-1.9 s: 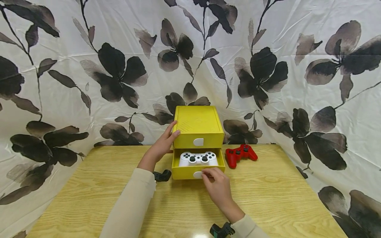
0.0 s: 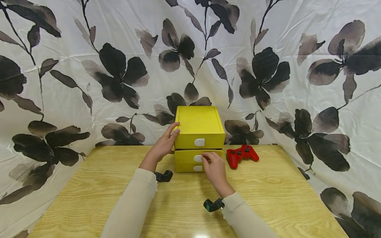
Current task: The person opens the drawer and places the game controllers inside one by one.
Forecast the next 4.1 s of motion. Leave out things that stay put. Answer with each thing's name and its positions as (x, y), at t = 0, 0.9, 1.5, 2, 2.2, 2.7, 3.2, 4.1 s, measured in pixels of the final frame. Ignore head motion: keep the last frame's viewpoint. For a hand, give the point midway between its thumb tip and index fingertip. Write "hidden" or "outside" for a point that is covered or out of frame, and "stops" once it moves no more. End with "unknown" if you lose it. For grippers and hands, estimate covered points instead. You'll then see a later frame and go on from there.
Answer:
right hand: (195, 155) (195, 153) (196, 154) (198, 158) (198, 160) (195, 163) stops

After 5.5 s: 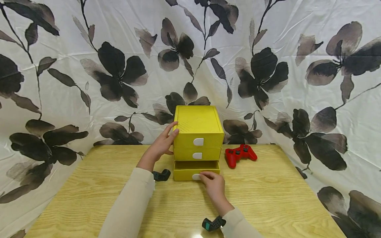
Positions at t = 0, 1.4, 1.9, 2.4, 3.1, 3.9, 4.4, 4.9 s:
yellow drawer with white handle: (196, 173) (197, 181) stops
right hand: (194, 173) (195, 184) (196, 185) (199, 185) (213, 168) (223, 153) (226, 151) (229, 152)

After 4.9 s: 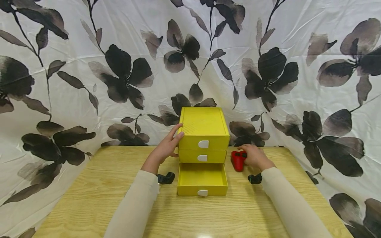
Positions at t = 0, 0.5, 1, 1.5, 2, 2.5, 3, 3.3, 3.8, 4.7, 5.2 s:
red game controller: (242, 157) (242, 158) (243, 159) (243, 162) (244, 163) (243, 162) (244, 162) (244, 162) (241, 162) (223, 165) (213, 165)
right hand: (236, 154) (236, 155) (236, 156) (239, 160) (239, 162) (238, 160) (240, 160) (239, 160) (236, 159) (220, 160) (212, 159)

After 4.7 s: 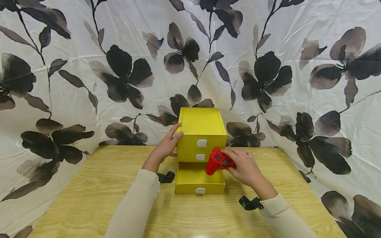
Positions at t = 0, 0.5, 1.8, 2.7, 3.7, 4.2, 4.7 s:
red game controller: (223, 161) (214, 161) (197, 165) (196, 170) (195, 172) stops
right hand: (218, 159) (210, 158) (193, 162) (193, 167) (191, 171) (191, 173) (191, 174)

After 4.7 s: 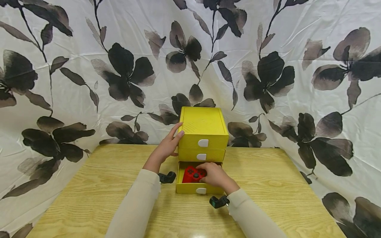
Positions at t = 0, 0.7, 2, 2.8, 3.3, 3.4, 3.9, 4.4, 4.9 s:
right hand: (192, 174) (193, 172) (199, 181) (200, 189) (199, 190) (199, 190) (199, 189) (198, 186) (198, 183)

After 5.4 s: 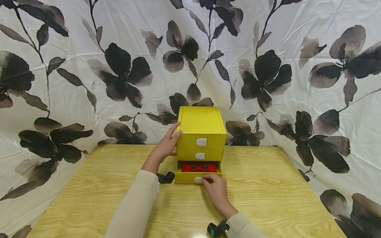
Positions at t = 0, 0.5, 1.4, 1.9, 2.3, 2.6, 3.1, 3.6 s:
yellow drawer with white handle: (199, 177) (199, 174) (199, 168) stops
right hand: (196, 177) (196, 173) (196, 166) stops

